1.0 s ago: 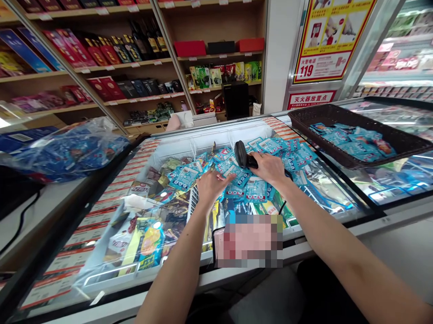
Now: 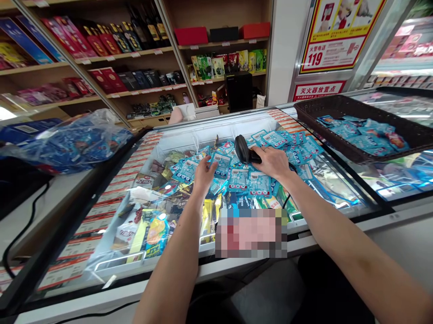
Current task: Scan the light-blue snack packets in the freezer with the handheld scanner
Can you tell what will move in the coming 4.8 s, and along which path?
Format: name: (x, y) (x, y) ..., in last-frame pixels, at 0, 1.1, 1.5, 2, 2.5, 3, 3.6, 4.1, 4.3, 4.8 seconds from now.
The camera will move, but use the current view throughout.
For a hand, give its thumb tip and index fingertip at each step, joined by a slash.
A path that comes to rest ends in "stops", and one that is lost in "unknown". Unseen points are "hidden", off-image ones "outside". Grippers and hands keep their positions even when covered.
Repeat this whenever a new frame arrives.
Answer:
black handheld barcode scanner: (246, 152) (237, 165) (237, 164) (245, 155) (246, 155) (245, 155) (245, 154) (240, 161) stops
light-blue snack packet: hidden (214, 160) (214, 160) (188, 166) (189, 171) stops
light-blue snack packet: (239, 179) (239, 179) (239, 179) (239, 179) (239, 179) (233, 173) (223, 162) (220, 159) stops
right hand: (254, 161)/(253, 149) (247, 172)/(244, 160) (246, 172)/(244, 160) (254, 165)/(252, 153) (255, 164)/(254, 152) (255, 165)/(253, 152) (253, 163)/(253, 151) (250, 169)/(247, 156) (250, 171)/(246, 159) (249, 171)/(246, 160)

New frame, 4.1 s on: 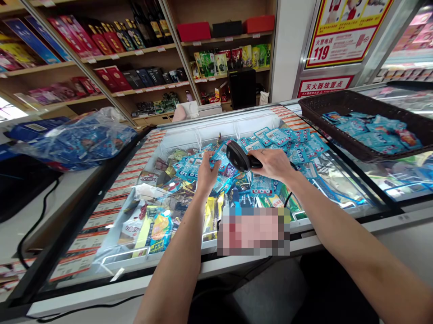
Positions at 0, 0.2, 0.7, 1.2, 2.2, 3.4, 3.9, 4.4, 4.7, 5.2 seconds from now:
light-blue snack packet: (222, 157) (220, 157) (220, 157) (220, 156) (218, 156) (198, 162) (192, 164) stops
left hand: (220, 162)/(216, 154) (220, 162)/(216, 154) (220, 162)/(216, 154) (220, 162)/(217, 155) (216, 161)/(212, 153) (206, 166)/(204, 159) (227, 166)/(226, 163) (228, 167)/(219, 153) (228, 167)/(224, 156) (221, 161)/(216, 149)

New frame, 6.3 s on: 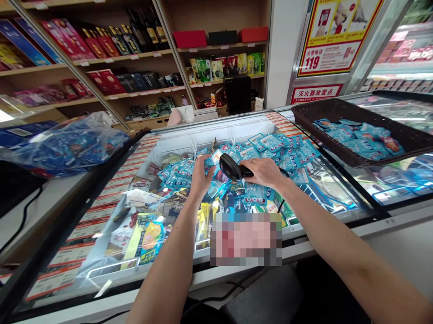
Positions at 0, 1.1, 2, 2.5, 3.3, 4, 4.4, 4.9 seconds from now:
black handheld barcode scanner: (234, 168) (241, 160) (245, 155) (245, 154) (236, 165) (234, 170) stops
light-blue snack packet: (214, 159) (203, 165) (197, 169) (197, 169) hidden hidden hidden hidden
light-blue snack packet: (254, 193) (254, 193) (250, 183) (222, 165) (215, 161) stops
left hand: (215, 167)/(212, 156) (212, 168)/(208, 163) (248, 189)/(241, 179) (222, 170)/(215, 160) (214, 166)/(208, 155) stops
right hand: (243, 178)/(243, 165) (249, 170)/(249, 157) (252, 165)/(253, 154) (253, 165)/(253, 154) (246, 174)/(244, 162) (243, 178)/(241, 166) stops

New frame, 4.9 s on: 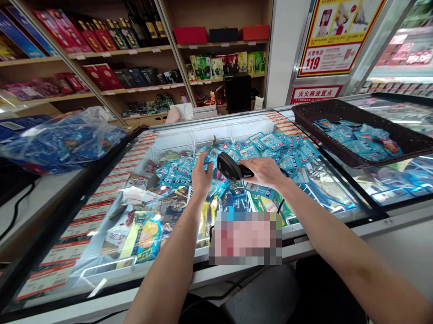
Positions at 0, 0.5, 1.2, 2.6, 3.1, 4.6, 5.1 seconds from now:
black handheld barcode scanner: (233, 168) (239, 160) (244, 155) (243, 156) (238, 162) stops
light-blue snack packet: (212, 159) (199, 163) (195, 160) hidden hidden hidden hidden
light-blue snack packet: hidden hidden hidden (216, 157) (214, 156) (209, 155) (200, 161)
left hand: (213, 163)/(208, 152) (201, 164)/(191, 153) (209, 167)/(209, 162) (213, 166)/(206, 157) (212, 165)/(206, 155) (206, 164)/(200, 154) (212, 169)/(214, 162)
right hand: (243, 177)/(241, 165) (248, 171)/(248, 158) (252, 165)/(252, 155) (252, 166)/(252, 155) (247, 171)/(246, 159) stops

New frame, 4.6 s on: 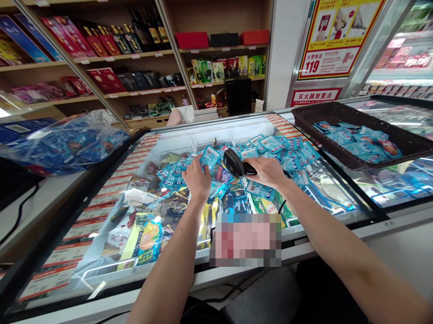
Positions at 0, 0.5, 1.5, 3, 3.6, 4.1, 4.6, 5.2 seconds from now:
black handheld barcode scanner: (237, 165) (240, 162) (251, 150) (249, 152) (239, 164) (237, 168) (237, 168) (240, 163)
light-blue snack packet: (210, 157) (201, 163) (203, 168) hidden hidden hidden hidden hidden
light-blue snack packet: hidden hidden (238, 172) (219, 164) (217, 160) (216, 161) (216, 161) (212, 169)
left hand: (207, 166)/(202, 156) (213, 171)/(215, 164) (253, 188)/(243, 179) (220, 169)/(212, 155) (214, 165)/(212, 155) (214, 165)/(212, 154) (214, 165)/(213, 154) (219, 171)/(219, 165)
right hand: (247, 174)/(245, 162) (249, 172)/(248, 160) (256, 161)/(260, 150) (255, 162)/(257, 151) (248, 173)/(246, 161) (246, 178)/(244, 166) (246, 177)/(244, 165) (248, 174)/(247, 161)

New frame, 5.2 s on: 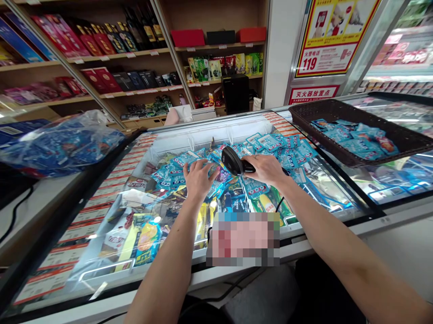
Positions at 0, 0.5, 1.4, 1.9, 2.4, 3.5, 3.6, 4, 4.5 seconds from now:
black handheld barcode scanner: (236, 162) (242, 157) (246, 151) (247, 151) (244, 153) (235, 167) stops
light-blue snack packet: (208, 168) (191, 165) (192, 167) (192, 167) hidden hidden hidden hidden hidden
light-blue snack packet: (254, 186) (254, 186) (254, 186) (229, 167) (216, 159) (210, 161) stops
left hand: (216, 170)/(215, 164) (198, 171)/(206, 168) (249, 188)/(241, 174) (227, 173)/(222, 155) (210, 164)/(206, 154) stops
right hand: (244, 173)/(244, 160) (250, 166)/(250, 155) (253, 161)/(255, 150) (253, 160)/(256, 150) (251, 163)/(254, 152) (244, 175)/(242, 163) stops

